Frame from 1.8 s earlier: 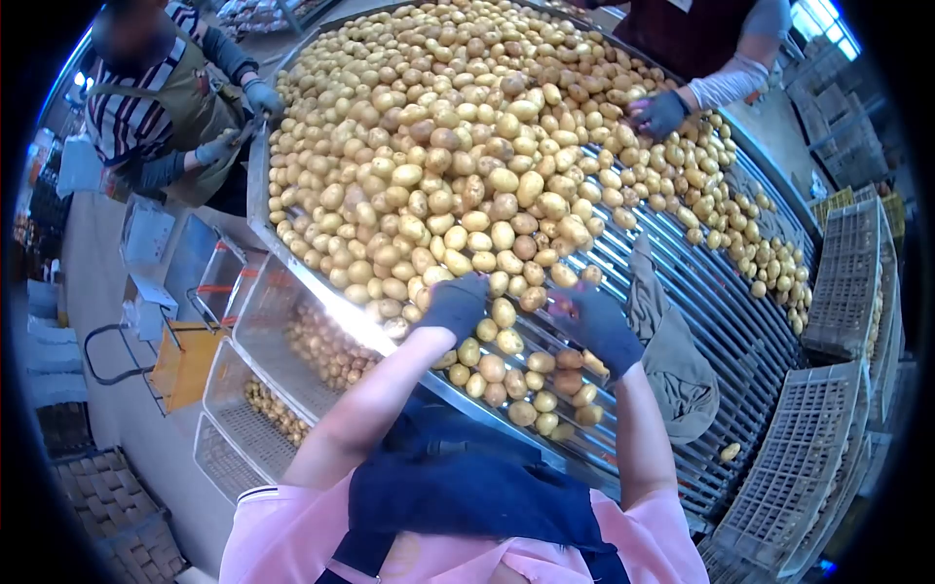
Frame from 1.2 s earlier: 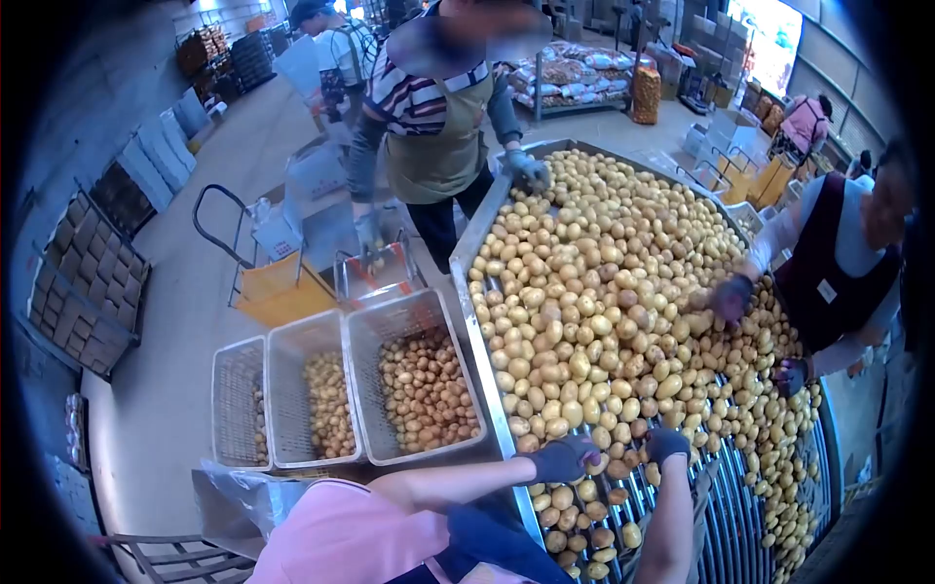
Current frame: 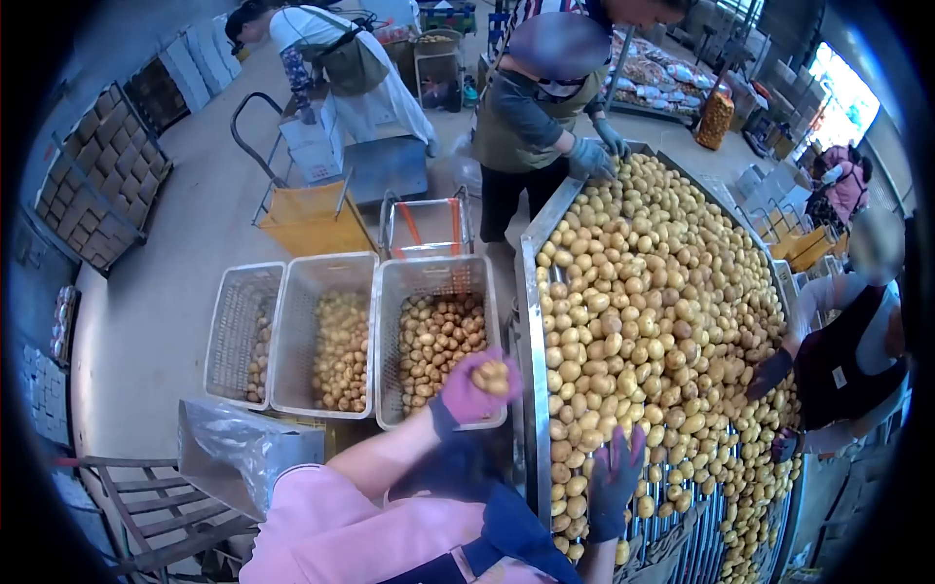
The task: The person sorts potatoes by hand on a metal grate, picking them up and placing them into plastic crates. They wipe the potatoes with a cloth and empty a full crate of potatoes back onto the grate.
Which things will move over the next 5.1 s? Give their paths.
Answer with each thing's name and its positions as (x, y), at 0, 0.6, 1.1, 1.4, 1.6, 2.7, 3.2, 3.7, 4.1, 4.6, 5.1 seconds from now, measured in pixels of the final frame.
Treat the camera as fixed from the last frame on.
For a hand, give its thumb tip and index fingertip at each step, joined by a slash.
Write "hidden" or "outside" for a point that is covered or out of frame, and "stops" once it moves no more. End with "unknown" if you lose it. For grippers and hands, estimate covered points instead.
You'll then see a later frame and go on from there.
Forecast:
grey cloth: (660, 555) (660, 555) (660, 555) (660, 555) (660, 555) (644, 487) (661, 474) (625, 473) (662, 496) outside (773, 450)
left hand: (486, 355)/(499, 350) (587, 374)/(590, 358) (587, 468)/(605, 454) (591, 462)/(608, 451) (643, 433)/(654, 421) (595, 441)/(619, 416) (611, 345)/(630, 332) (566, 325)/(570, 307) (644, 504)/(663, 490) (628, 529)/(644, 513) (713, 234)/(714, 215)
right hand: (601, 457)/(618, 433) outside (659, 525)/(679, 521) (638, 462)/(653, 450) (642, 514)/(654, 502) (630, 536)/(648, 522) (694, 577)/(699, 575) (653, 577)/(660, 577) (657, 533)/(652, 534) unknown

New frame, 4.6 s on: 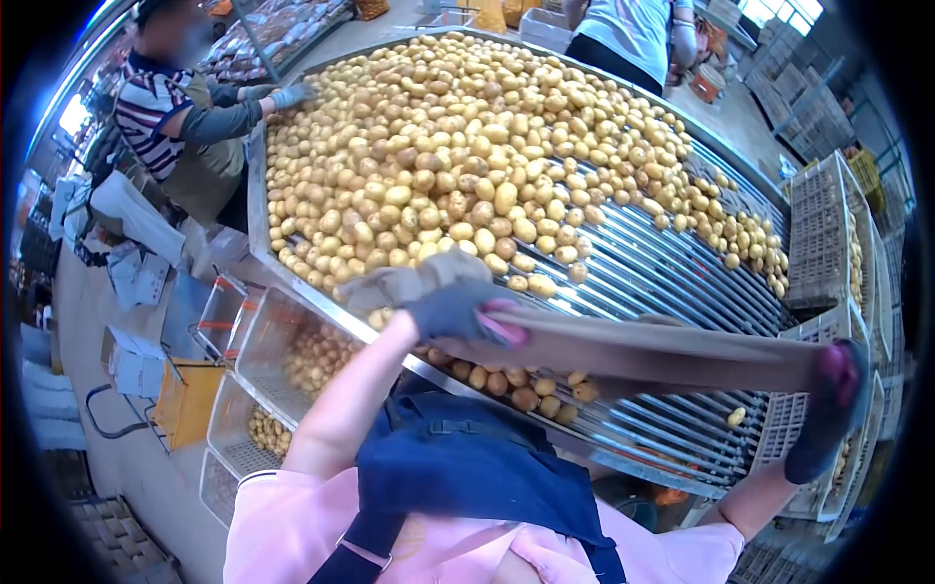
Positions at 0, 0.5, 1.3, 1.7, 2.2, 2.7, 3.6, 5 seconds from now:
grey cloth: (614, 347) (461, 154) (457, 155) (462, 181) (523, 169) (493, 311) (474, 210) (707, 428)
left hand: (508, 346)/(516, 315) (255, 111)/(255, 96) (441, 175)/(439, 154) (417, 151)/(418, 132) (363, 165)/(360, 143) (289, 272)/(294, 245) (424, 205)/(417, 189) (639, 434)/(636, 421)
right hand: (827, 365)/(836, 349) (728, 54)/(734, 41) (452, 165)/(450, 145) (540, 154)/(540, 138) (711, 139)/(703, 112) (589, 441)/(586, 416) (470, 219)/(477, 205) (715, 459)/(719, 454)

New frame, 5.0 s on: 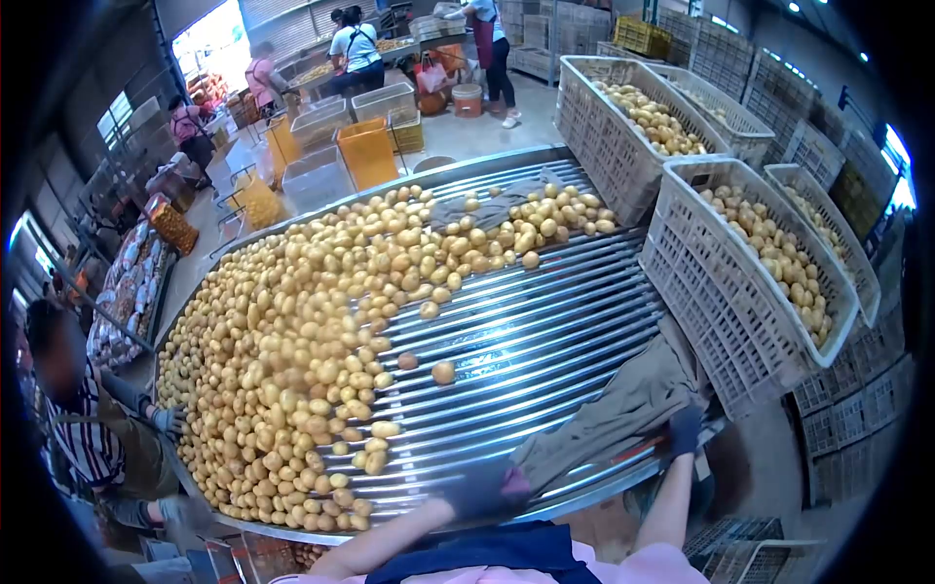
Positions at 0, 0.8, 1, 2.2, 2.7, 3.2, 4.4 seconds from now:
grey cloth: (621, 412) (571, 288) (526, 290) (401, 412) (292, 329) (387, 368) (311, 459)
left hand: (519, 492)/(515, 480) (534, 381)/(527, 375) (510, 399)/(507, 388) (377, 515)/(368, 509) (274, 439)/(269, 429) (363, 472)/(371, 470) (324, 473)/(299, 455)
right hand: (675, 407)/(678, 398) (565, 205)/(562, 197) (497, 207)/(488, 208) (374, 439)/(375, 426) (282, 315)/(278, 292) (411, 360)/(411, 348) (814, 327)/(822, 325)

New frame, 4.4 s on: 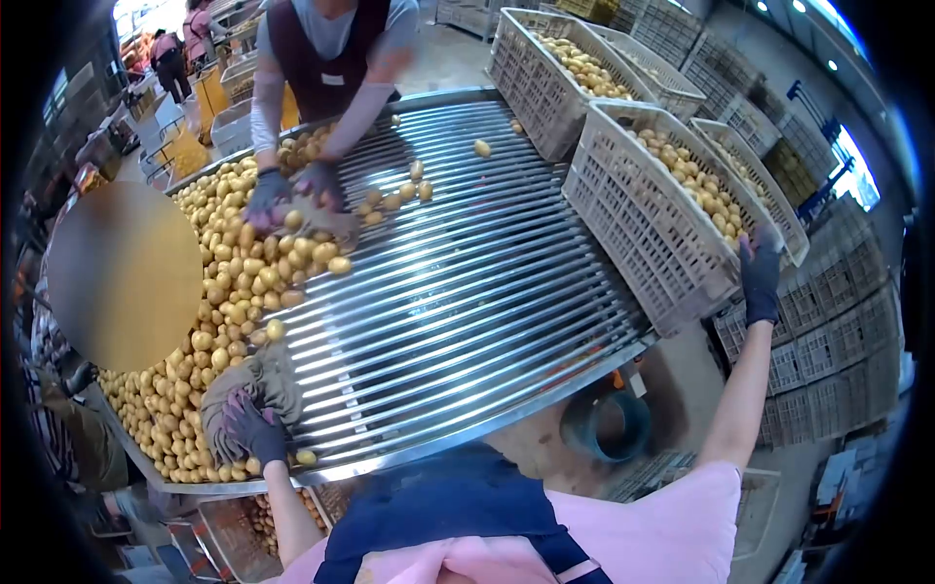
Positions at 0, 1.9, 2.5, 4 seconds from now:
grey cloth: (251, 397) (236, 410) (241, 403) (237, 421)
white plastic crate of potatoes: (665, 212) (633, 204) (620, 227) (467, 281)
left hand: (265, 411)/(239, 394) (288, 417)/(268, 397) (288, 429)/(270, 405) (278, 256)/(294, 251)
right hand: (739, 242)/(747, 244) (680, 250)/(691, 254) (569, 285)/(595, 294) (470, 485)/(502, 446)

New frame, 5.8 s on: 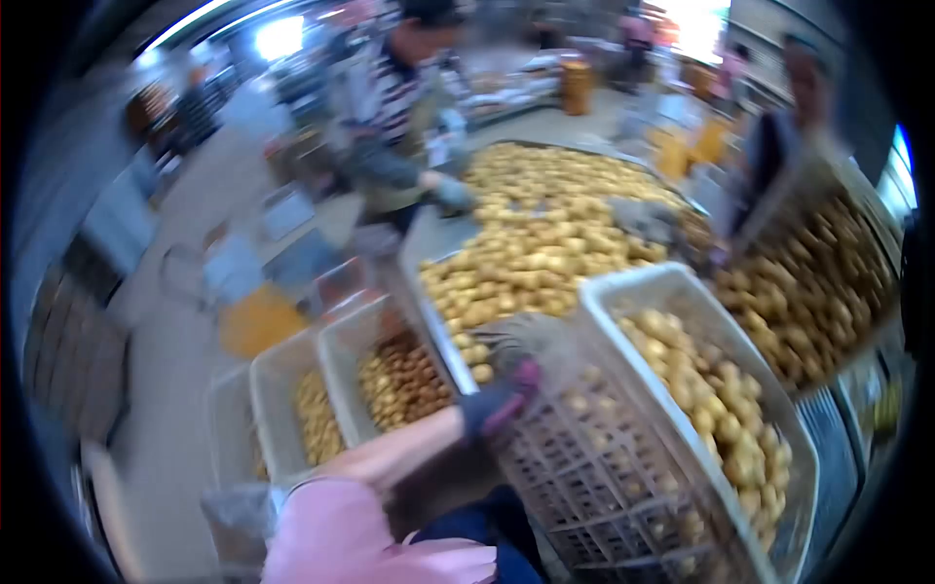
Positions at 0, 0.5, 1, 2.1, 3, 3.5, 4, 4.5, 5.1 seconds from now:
white plastic crate of potatoes: (665, 431) (668, 529) (660, 526) (655, 510) (756, 478) (691, 480) (793, 423) (772, 378) (768, 366)
left hand: (532, 372)/(545, 373) (480, 392)/(513, 390) (463, 388)/(496, 383) (499, 429)/(520, 419) (570, 400)/(614, 381) (488, 438)/(506, 415) (582, 258)/(582, 240) (792, 222)/(759, 227) (661, 341)/(668, 318)

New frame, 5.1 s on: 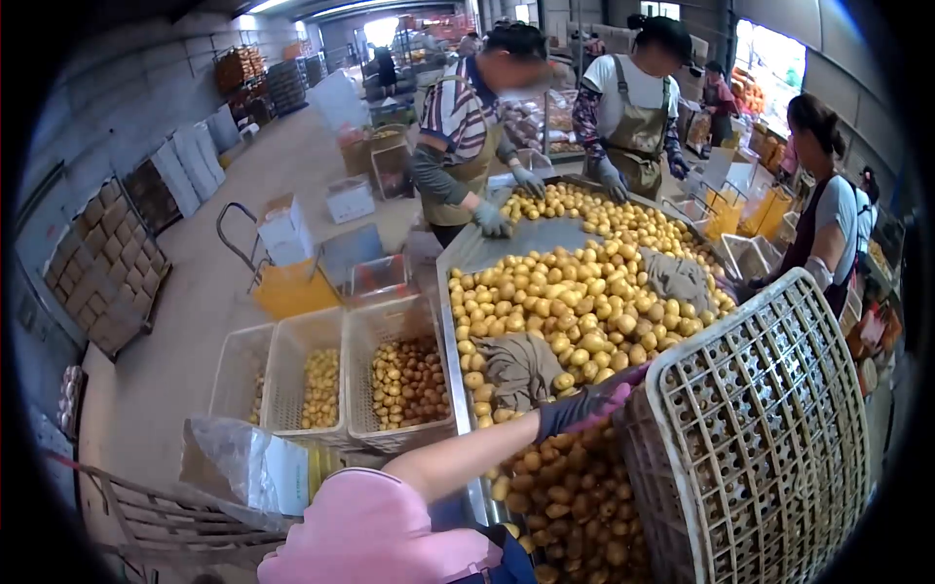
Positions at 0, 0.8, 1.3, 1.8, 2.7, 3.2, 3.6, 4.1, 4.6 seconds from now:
white plastic crate of potatoes: (752, 438) (777, 450) (797, 461) (802, 444) (799, 439) (794, 464) (782, 496) (776, 488) (774, 487)
left hand: (637, 381)/(656, 364) (746, 341)/(747, 326) (833, 303)/(823, 304) (825, 315)/(823, 295) (812, 333)/(820, 321) (765, 397)/(779, 393) (694, 437)/(702, 426) (677, 435)/(680, 437) (685, 428)/(687, 444)

